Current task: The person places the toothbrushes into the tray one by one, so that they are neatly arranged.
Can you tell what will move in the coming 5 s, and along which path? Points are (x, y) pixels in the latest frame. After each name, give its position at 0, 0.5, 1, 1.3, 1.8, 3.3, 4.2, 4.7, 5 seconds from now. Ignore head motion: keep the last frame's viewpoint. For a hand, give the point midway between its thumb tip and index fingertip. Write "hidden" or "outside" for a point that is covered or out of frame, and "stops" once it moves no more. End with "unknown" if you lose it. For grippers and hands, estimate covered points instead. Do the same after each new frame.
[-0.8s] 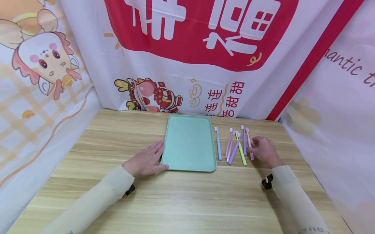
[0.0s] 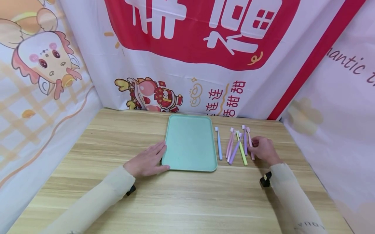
pink toothbrush: (250, 144) (251, 144) (251, 144) (251, 143) (250, 141) (219, 139) (192, 135) (183, 132) (179, 133)
right hand: (246, 144) (245, 143) (245, 143) (246, 143) (246, 141) (215, 139) (189, 135) (179, 132) (176, 132)

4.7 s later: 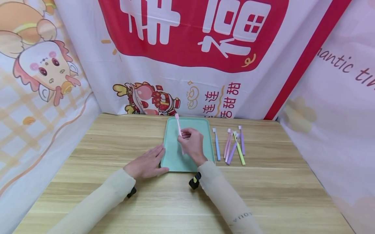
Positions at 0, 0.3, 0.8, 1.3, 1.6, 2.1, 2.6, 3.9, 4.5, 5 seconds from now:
pink toothbrush: (180, 134) (177, 134) (174, 139) (171, 141) stops
right hand: (177, 133) (173, 134) (171, 138) (168, 141) (167, 142) (166, 143) (166, 144) (199, 134) (224, 132) (235, 135)

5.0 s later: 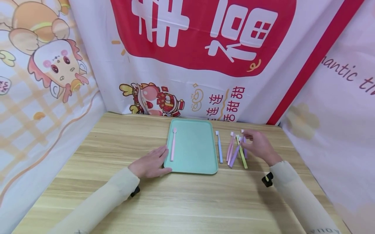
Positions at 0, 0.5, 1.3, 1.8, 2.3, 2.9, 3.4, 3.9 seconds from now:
purple toothbrush: (245, 144) (245, 144) (245, 144) (245, 143) (246, 144) (249, 141) (249, 138) (242, 135)
right hand: (238, 138) (243, 142) (240, 145) (240, 146) (241, 147) (245, 143) (244, 138) (238, 134)

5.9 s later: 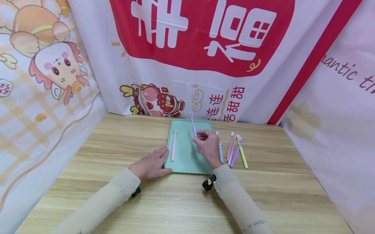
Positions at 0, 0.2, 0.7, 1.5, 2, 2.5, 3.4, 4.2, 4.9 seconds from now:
purple toothbrush: (195, 133) (192, 134) (186, 138) (181, 142) (181, 145) stops
right hand: (193, 135) (189, 136) (183, 140) (177, 143) (177, 145) stops

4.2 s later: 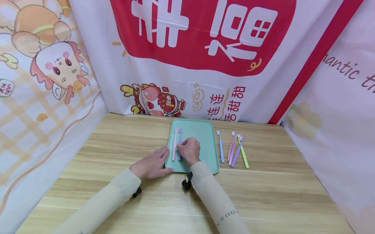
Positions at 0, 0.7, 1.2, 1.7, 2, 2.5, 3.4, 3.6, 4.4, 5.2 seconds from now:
right hand: (176, 146) (176, 146) (178, 145) (189, 139) (199, 138) (214, 140) (233, 146) (234, 148) (233, 152) (236, 154)

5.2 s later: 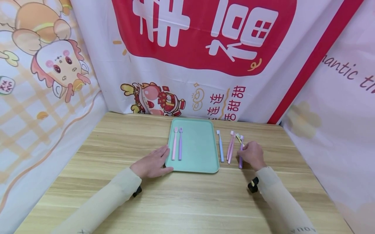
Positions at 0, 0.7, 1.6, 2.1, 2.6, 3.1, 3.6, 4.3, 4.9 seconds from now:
purple toothbrush: (241, 152) (247, 151) (243, 149) (236, 149) (226, 149) (217, 149) (206, 145) (198, 138) (191, 140)
right hand: (236, 154) (241, 151) (238, 150) (230, 149) (221, 148) (211, 149) (199, 146) (192, 139) (185, 140)

